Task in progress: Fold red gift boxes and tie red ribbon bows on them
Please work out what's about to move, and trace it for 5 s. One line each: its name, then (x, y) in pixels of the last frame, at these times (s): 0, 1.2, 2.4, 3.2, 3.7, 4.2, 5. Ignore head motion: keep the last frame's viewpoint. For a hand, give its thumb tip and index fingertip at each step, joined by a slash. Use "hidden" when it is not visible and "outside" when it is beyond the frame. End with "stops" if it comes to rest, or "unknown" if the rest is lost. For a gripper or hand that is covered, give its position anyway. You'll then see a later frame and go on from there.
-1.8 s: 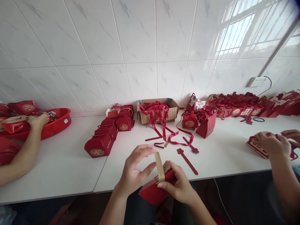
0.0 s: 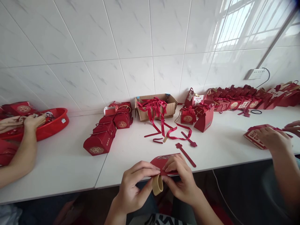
red gift box with gold strap handle: (162, 169) (163, 164) (161, 168) (160, 169) (185, 147) (205, 118) (205, 118)
left hand: (153, 180)/(161, 175) (152, 183)/(164, 179) (156, 173)/(160, 174) (153, 162)/(149, 149) (158, 171)/(154, 156) (158, 172)/(154, 159) (108, 150)/(83, 150)
right hand: (163, 174)/(167, 176) (166, 174)/(168, 178) (163, 173)/(169, 177) (165, 165)/(168, 154) (192, 151)/(194, 144) (205, 128)/(214, 123) (202, 146)/(200, 144)

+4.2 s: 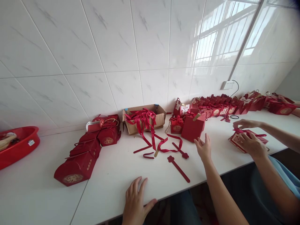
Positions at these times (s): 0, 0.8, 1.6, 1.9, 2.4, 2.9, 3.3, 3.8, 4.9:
red hexagonal gift box with gold emblem: (75, 169) (75, 169) (123, 177) (140, 167) (140, 167) (142, 169) (142, 170) (145, 177) (143, 179)
red satin ribbon: (169, 146) (169, 146) (169, 146) (169, 146) (164, 150) (137, 173) (143, 175) (149, 176) (134, 179)
left hand: (151, 197)/(146, 180) (89, 177)/(54, 183) (121, 185)/(108, 172) (126, 186)/(128, 176) (125, 187)/(127, 177) (134, 169)/(138, 159) (137, 169)/(140, 159) (140, 177)/(144, 165) (137, 163)/(140, 161)
right hand: (195, 139)/(203, 133) (195, 157)/(192, 155) (193, 156)/(191, 155) (181, 145)/(180, 145) (162, 139)/(163, 137) (163, 146)/(165, 152) (153, 158)/(156, 166) (153, 167)/(157, 173) (146, 163)/(142, 163)

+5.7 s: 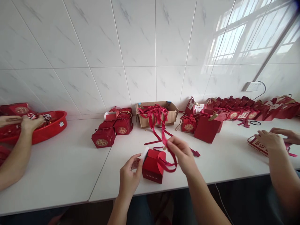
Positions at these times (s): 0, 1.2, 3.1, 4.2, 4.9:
red satin ribbon: (169, 165) (148, 157) (153, 158) (157, 156) (159, 151)
left hand: (142, 160)/(141, 156) (146, 154)/(144, 159) (132, 160)/(130, 159) (129, 146)/(127, 147) (147, 137)/(147, 136)
right hand: (169, 143)/(168, 150) (150, 156)/(148, 158) (181, 155)/(181, 156) (180, 147)/(182, 142) (175, 131)/(171, 138)

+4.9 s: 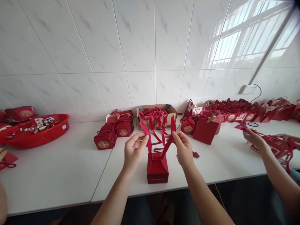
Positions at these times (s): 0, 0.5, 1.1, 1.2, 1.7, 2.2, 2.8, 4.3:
red satin ribbon: (159, 150) (158, 149) (158, 147) (158, 135) (157, 141) (156, 145) (158, 145) (158, 162)
left hand: (148, 137)/(148, 137) (150, 135)/(149, 134) (149, 135)/(150, 132) (152, 135)/(152, 133) (158, 140)/(160, 139) (155, 138)/(158, 146) (141, 149)/(143, 143) (151, 160)/(145, 165)
right hand: (174, 132)/(171, 138) (172, 129)/(170, 134) (169, 129)/(167, 133) (165, 130)/(163, 130) (162, 138)/(157, 139) (164, 142)/(156, 144) (178, 149)/(173, 149) (166, 159)/(175, 166)

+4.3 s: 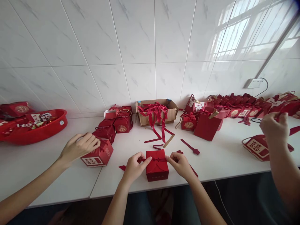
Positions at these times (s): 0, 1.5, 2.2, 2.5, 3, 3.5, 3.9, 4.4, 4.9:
red hexagonal gift box with gold emblem: (157, 166) (162, 172) (158, 170) (160, 170) (160, 170) (159, 169) stops
red satin ribbon: (157, 160) (164, 162) (158, 163) (160, 159) (158, 163) (157, 161) (157, 163) stops
left hand: (150, 157)/(143, 163) (157, 165)/(165, 163) (146, 161)/(148, 163) (150, 163)/(150, 164) (148, 156)/(152, 157) (147, 155)/(151, 156) (148, 154)/(150, 153) (143, 166)/(145, 159) (143, 171)/(147, 161)
right hand: (165, 156)/(174, 164) (165, 167)/(166, 169) (170, 165)/(171, 168) (170, 160)/(170, 161) (170, 166)/(173, 170) (170, 170)/(172, 175) (169, 171)/(172, 173) (167, 183)/(167, 170) unknown

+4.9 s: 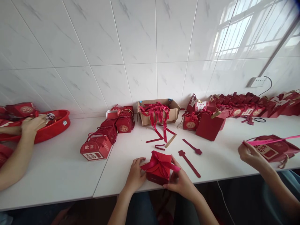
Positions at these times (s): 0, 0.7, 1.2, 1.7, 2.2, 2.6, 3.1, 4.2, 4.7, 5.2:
red hexagonal gift box with gold emblem: (159, 169) (214, 140) stops
red satin ribbon: (159, 163) (215, 134) (216, 137) stops
red gift box with rope handles and white label: (96, 148) (96, 148) (96, 148) (98, 147) (128, 153) (142, 155) (150, 151) (149, 151) (154, 162) (154, 163)
red satin ribbon: hidden hidden hidden hidden hidden hidden hidden (180, 180) (171, 177) (172, 177)
left hand: (145, 170)/(149, 161) (146, 166)/(150, 163) (120, 152)/(100, 150) (107, 152)/(88, 148) (129, 161)/(119, 147) (138, 166)/(134, 153) (138, 167)/(141, 161) (144, 154)/(144, 147) (147, 162)/(156, 152) (155, 155)/(159, 150)

